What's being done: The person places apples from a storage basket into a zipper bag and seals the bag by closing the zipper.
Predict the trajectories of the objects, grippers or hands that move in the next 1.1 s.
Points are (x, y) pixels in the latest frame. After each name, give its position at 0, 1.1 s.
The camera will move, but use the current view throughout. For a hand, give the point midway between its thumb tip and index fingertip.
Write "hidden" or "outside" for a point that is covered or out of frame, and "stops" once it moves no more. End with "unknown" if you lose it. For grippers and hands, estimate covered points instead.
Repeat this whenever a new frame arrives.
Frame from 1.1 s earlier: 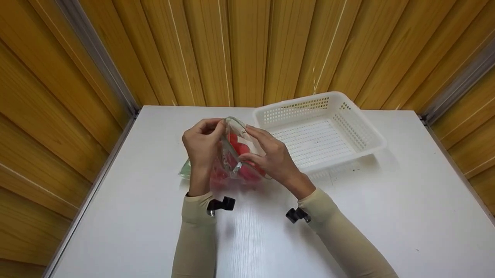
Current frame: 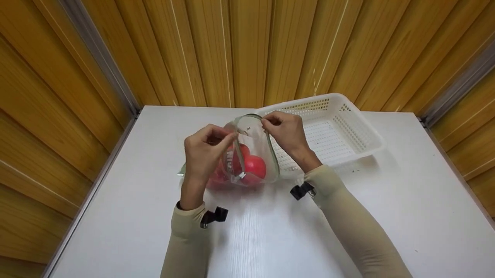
left hand: (238, 140) (242, 178)

